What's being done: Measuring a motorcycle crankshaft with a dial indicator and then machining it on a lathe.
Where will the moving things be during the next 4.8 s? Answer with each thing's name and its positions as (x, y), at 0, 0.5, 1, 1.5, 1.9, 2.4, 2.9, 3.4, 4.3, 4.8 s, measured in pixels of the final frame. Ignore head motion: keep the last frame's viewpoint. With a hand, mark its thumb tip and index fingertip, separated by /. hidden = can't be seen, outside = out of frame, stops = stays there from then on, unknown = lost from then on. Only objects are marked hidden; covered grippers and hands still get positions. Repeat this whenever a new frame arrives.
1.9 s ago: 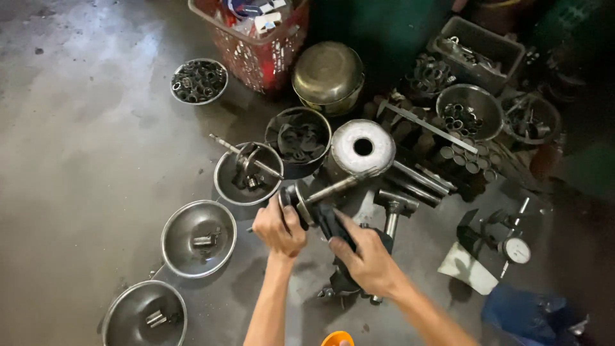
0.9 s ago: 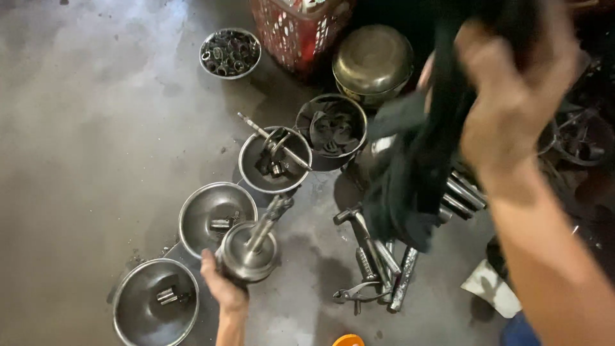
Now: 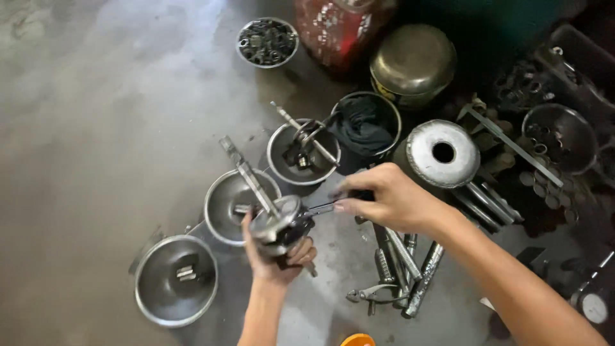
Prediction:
steel motorcycle crankshaft: (282, 227) (261, 240) (155, 290) (174, 281) (172, 283) (172, 283) (172, 283) (172, 283) hidden hidden
steel motorcycle crankshaft: (306, 136) (306, 136) (306, 136) (306, 136) (306, 136) (310, 136) (317, 121) outside hidden hidden
left hand: (242, 212)/(291, 224) (263, 241)/(257, 221) (150, 290)/(148, 281) (140, 311)/(137, 303) (130, 320)/(137, 318) (142, 313)/(148, 311) (134, 318)/(108, 316) outside/(598, 151) unknown
right hand: (335, 211)/(331, 199) (232, 229)/(247, 214) (173, 261)/(180, 251) (254, 227)/(256, 220) (319, 162)/(326, 147) (300, 152)/(330, 124) (311, 139)/(330, 114) outside unknown

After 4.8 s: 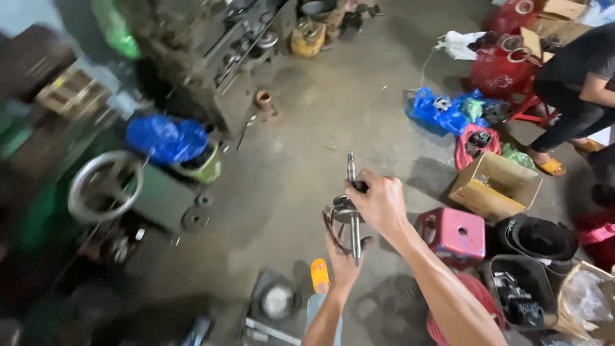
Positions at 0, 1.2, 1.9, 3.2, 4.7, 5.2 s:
steel motorcycle crankshaft: (348, 210) outside outside outside hidden hidden
left hand: (370, 238)/(329, 214) outside outside outside unknown
right hand: (348, 184)/(359, 189) outside outside outside outside outside

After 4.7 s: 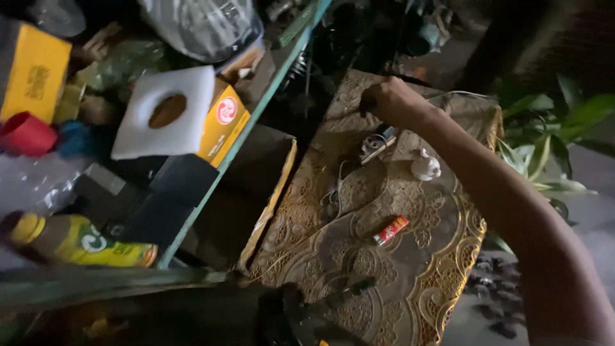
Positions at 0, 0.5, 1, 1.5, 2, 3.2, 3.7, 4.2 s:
steel motorcycle crankshaft: hidden hidden (283, 304) (338, 303) outside hidden hidden hidden
right hand: (375, 108)/(368, 108) (379, 122)/(376, 124) (386, 127)/(384, 121) (534, 311)/(535, 299) outside unknown

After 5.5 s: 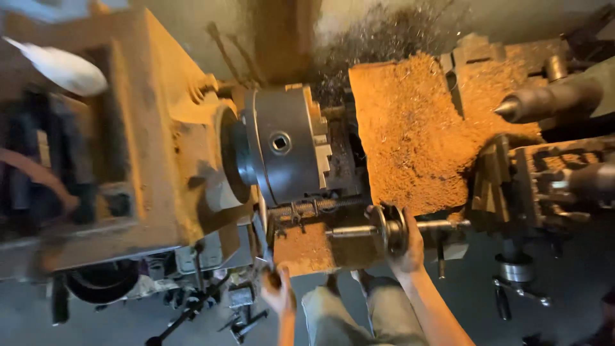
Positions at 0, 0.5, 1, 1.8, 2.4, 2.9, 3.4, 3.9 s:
steel motorcycle crankshaft: (392, 231) (403, 171) (391, 146) (332, 141) (336, 143) (328, 144) (330, 145) (334, 143)
T-handle chuck key: (265, 245) (213, 186) (283, 137) (265, 145) (260, 148) (261, 140) (282, 143) (259, 165)
left hand: (279, 262)/(272, 255) (238, 197)/(224, 188) (287, 155)/(249, 124) (237, 11)/(240, 29) (172, 226)/(185, 202) (353, 221)/(351, 189) (369, 14)/(360, 3) (283, 214)/(229, 179)
right hand: (407, 210)/(382, 202) (441, 156)/(406, 137) (423, 124)/(399, 118) (351, 116)/(336, 113) (352, 121)/(335, 118) stops

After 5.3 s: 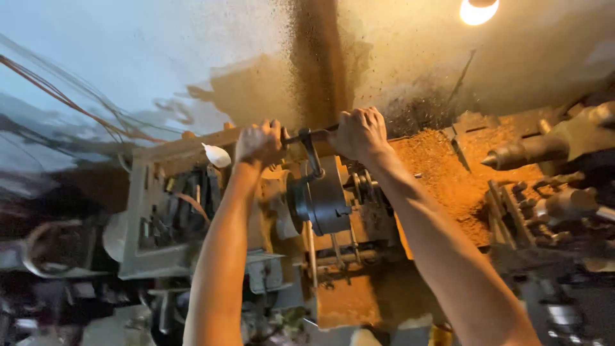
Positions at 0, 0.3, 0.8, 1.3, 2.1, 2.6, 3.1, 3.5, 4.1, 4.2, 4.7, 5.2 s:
T-handle chuck key: (307, 137) (318, 174) (332, 275) hidden hidden hidden hidden hidden hidden hidden hidden hidden
left hand: (290, 159)/(274, 139) (322, 181)/(312, 165) (337, 285)/(336, 281) (333, 281)/(331, 281) (295, 312)/(295, 314) (297, 314)/(293, 305) (299, 315)/(293, 303) (306, 310)/(302, 300) (305, 312)/(303, 301) (303, 309)/(301, 298) (305, 310)/(302, 301) (313, 344)/(311, 335)
right hand: (322, 137)/(344, 126) (332, 177)/(338, 162) (349, 306)/(340, 290) (363, 310)/(361, 307) (321, 268)/(316, 272) (323, 271)/(317, 277) (324, 273)/(318, 279) (322, 270)/(314, 276) (322, 268)/(315, 277) (320, 268)/(313, 277) (322, 282)/(318, 285) (322, 299)/(319, 304)

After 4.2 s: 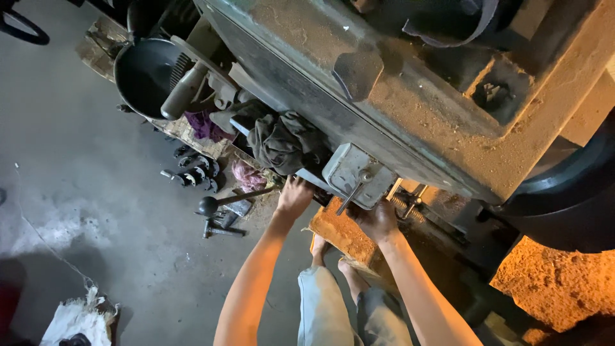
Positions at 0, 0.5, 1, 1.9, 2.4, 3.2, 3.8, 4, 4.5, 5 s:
left hand: (309, 192)/(314, 180) (308, 192)/(311, 183) (310, 244)/(316, 237) outside outside outside outside outside (323, 174)/(311, 171) (445, 311)/(425, 311)
right hand: (375, 186)/(359, 186) (362, 198)/(353, 194) (344, 209)/(335, 207) outside (454, 335)/(450, 334) outside outside outside outside outside

